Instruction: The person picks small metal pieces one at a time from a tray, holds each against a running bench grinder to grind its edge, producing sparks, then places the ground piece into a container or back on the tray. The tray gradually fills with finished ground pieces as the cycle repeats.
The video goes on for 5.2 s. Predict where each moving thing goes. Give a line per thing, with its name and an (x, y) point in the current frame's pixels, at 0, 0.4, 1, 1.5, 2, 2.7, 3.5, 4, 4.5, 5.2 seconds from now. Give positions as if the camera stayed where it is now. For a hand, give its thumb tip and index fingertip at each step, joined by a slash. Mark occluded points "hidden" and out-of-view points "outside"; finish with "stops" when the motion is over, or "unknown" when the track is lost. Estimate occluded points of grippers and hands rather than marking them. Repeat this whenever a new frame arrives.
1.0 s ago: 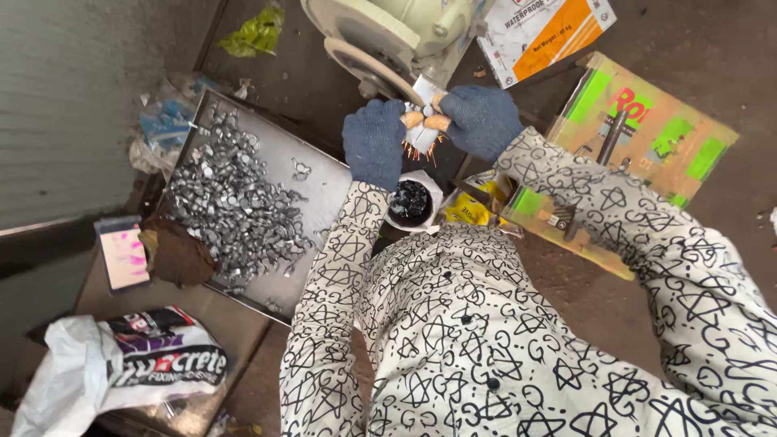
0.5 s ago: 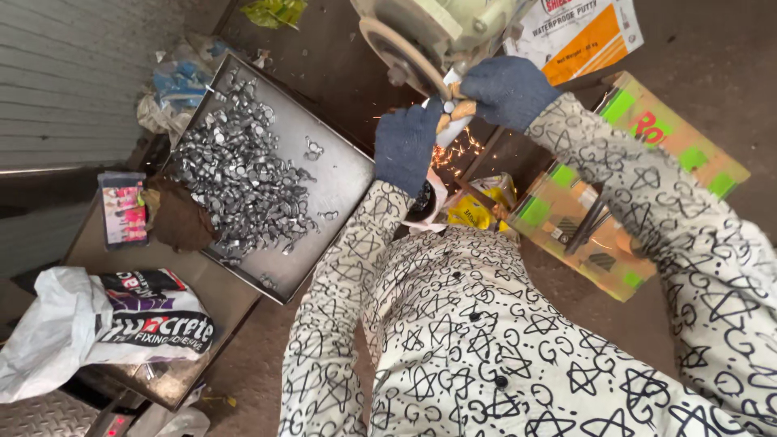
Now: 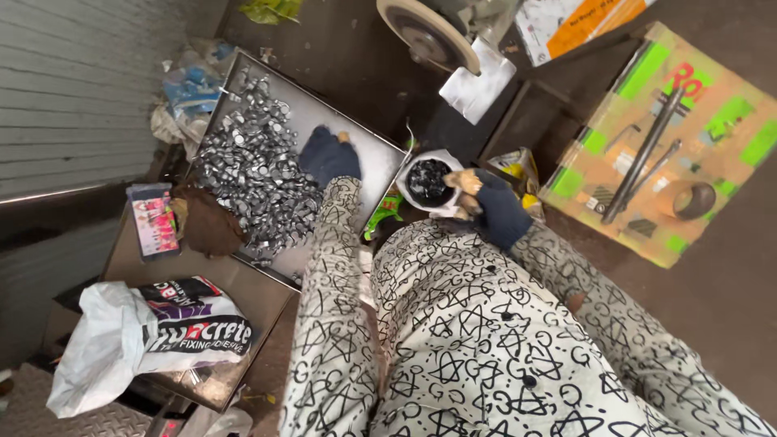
small metal piece: hidden hidden hidden hidden hidden (478, 109) (472, 81) hidden hidden hidden
small metal piece: (355, 146) (355, 146) (355, 146) (355, 146) (355, 146) (355, 146) (355, 146) hidden hidden (490, 74)
left hand: (351, 125)/(326, 127) (448, 137)/(441, 128) (457, 97)/(451, 73) (463, 99)/(453, 73) (473, 154)/(461, 127) (458, 114)/(449, 88) (455, 101)/(457, 73) (373, 153)/(346, 142) (467, 124)/(485, 94) (445, 93)/(447, 76)
right hand: (466, 181)/(451, 181) (451, 167)/(457, 136) (483, 98)/(493, 80) (492, 84)/(481, 68) (501, 133)/(491, 139) (467, 127)/(481, 104) (491, 87)/(475, 66) (469, 181)/(458, 182) (492, 125)/(499, 98) (477, 98)/(490, 80)

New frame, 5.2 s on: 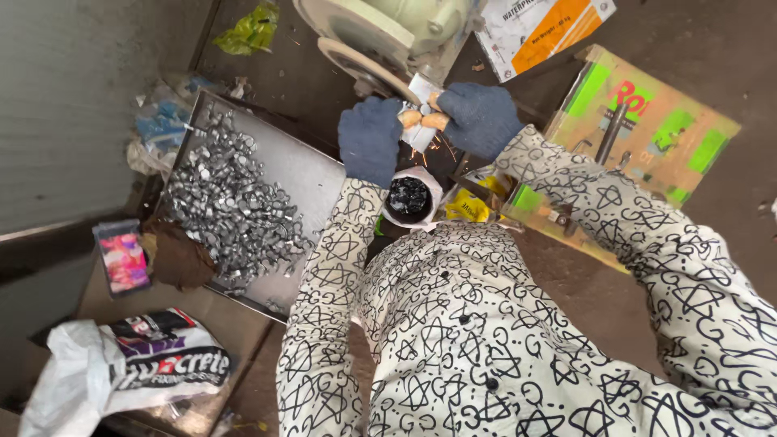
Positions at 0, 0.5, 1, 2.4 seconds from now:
left hand: (399, 121)/(399, 105) (412, 131)/(408, 107) (345, 147)/(322, 123) (388, 173)/(384, 159)
right hand: (427, 125)/(439, 108) (445, 105)/(428, 92) (431, 174)/(426, 182) (396, 201)/(396, 173)

